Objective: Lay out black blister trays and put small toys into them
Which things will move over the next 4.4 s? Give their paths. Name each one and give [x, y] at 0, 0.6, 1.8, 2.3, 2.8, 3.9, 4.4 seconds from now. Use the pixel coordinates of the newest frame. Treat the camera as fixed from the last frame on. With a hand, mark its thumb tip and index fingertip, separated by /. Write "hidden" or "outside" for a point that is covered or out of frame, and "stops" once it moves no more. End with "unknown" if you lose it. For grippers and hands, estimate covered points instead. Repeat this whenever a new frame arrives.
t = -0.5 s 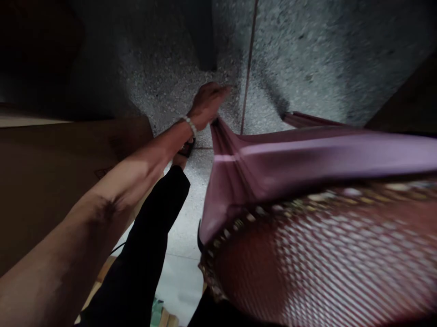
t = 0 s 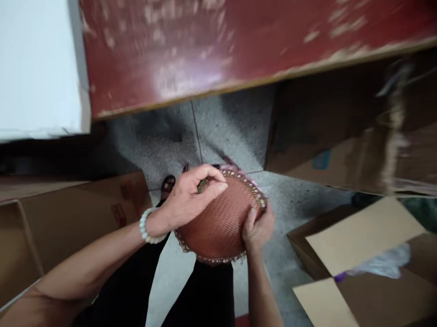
pink plastic stool with woven brown seat: [218, 216] [216, 217] [92, 120] [92, 120] [92, 120] hidden hidden
left hand: [224, 185]/[223, 186] outside outside [16, 43]/outside [29, 58]/outside [85, 70]/[64, 68] [86, 74]/[61, 66]
right hand: [252, 207]/[266, 200] [257, 207]/[267, 201] [228, 14]/outside unknown

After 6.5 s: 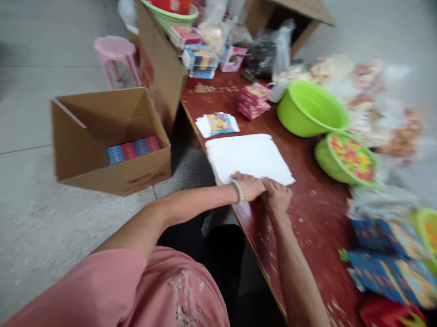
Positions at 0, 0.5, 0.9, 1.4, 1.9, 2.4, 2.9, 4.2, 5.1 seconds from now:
white and blue cardboard display box: hidden hidden hidden hidden [324, 185] [286, 258] [288, 251] [426, 298] [295, 261]
left hand: [256, 192]/[257, 193] [245, 202]/[247, 190] [244, 203]/[245, 190] [250, 195]/[248, 191] [302, 194]/[294, 188] [249, 256]/[248, 254] [255, 242]/[255, 227] unknown
right hand: [268, 190]/[263, 181] [267, 190]/[260, 179] [263, 196]/[260, 179] [263, 195]/[260, 181] [342, 214]/[328, 197] [275, 300]/[268, 283] [277, 276]/[284, 281] outside [278, 292]/[281, 295]

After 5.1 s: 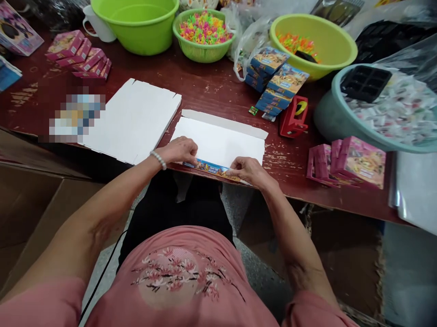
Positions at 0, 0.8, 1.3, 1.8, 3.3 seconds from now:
white and blue cardboard display box: [218, 145] [211, 154] [208, 159] [208, 150] [241, 129]
left hand: [194, 163]/[190, 160] [147, 148]/[168, 138] [169, 175]/[178, 174] [181, 171]/[178, 171] [133, 83]/[123, 66]
right hand: [227, 173]/[231, 173] [209, 180]/[211, 182] [235, 176]/[224, 175] [218, 185]/[215, 183] [272, 156]/[264, 151]

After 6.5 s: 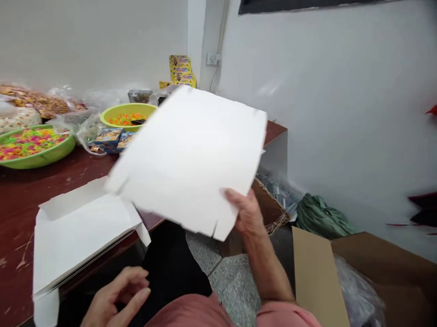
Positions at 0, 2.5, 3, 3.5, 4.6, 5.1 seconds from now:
large stack of flat white box blanks: [191, 159] hidden [255, 138] [244, 136] stops
white and blue cardboard display box: [85, 232] [85, 232] [85, 232] [85, 232] [111, 208] [112, 207]

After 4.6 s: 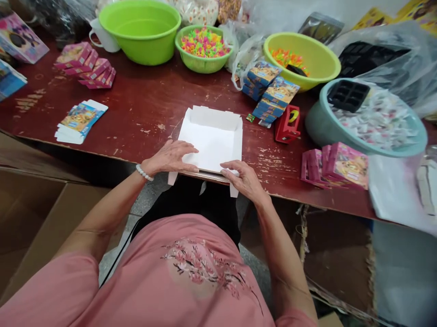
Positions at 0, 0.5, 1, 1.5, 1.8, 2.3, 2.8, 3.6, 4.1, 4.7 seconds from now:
white and blue cardboard display box: [210, 144] [210, 143] [210, 142] [211, 142] [214, 134] [213, 140] [217, 128] [370, 137] [245, 156] [224, 146]
small bunch of creased white and blue box blanks: hidden hidden hidden hidden [208, 171] [204, 173] [208, 163] [233, 48] outside [238, 46]
left hand: [197, 169]/[198, 152] [202, 161]/[204, 149] [202, 159]/[199, 160] [211, 174]/[209, 167] [199, 171]/[203, 171] [197, 168]/[200, 171] [196, 169]/[202, 170] unknown
right hand: [222, 170]/[220, 166] [223, 165]/[220, 167] [222, 164]/[222, 171] [223, 160]/[222, 162] [238, 142]/[244, 146] [262, 134]/[248, 137] [241, 153]/[239, 155] [391, 191]/[424, 177] [273, 200]/[267, 186] [238, 180]/[236, 179]

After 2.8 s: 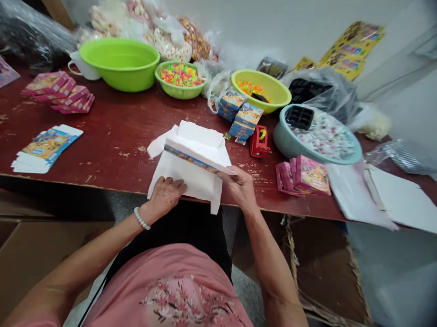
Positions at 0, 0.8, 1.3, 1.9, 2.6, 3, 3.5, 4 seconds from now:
white and blue cardboard display box: [195, 148] [316, 152] [221, 174] [203, 163] [196, 163] [192, 163] stops
small bunch of creased white and blue box blanks: [190, 182] [203, 81] outside [208, 78] stops
right hand: [218, 171]/[217, 172] [338, 197]/[357, 183] [252, 214]/[244, 202] [220, 197]/[218, 196] [214, 197]/[213, 195] [217, 193]/[219, 183] [216, 192]/[208, 193] [208, 186]/[208, 183]

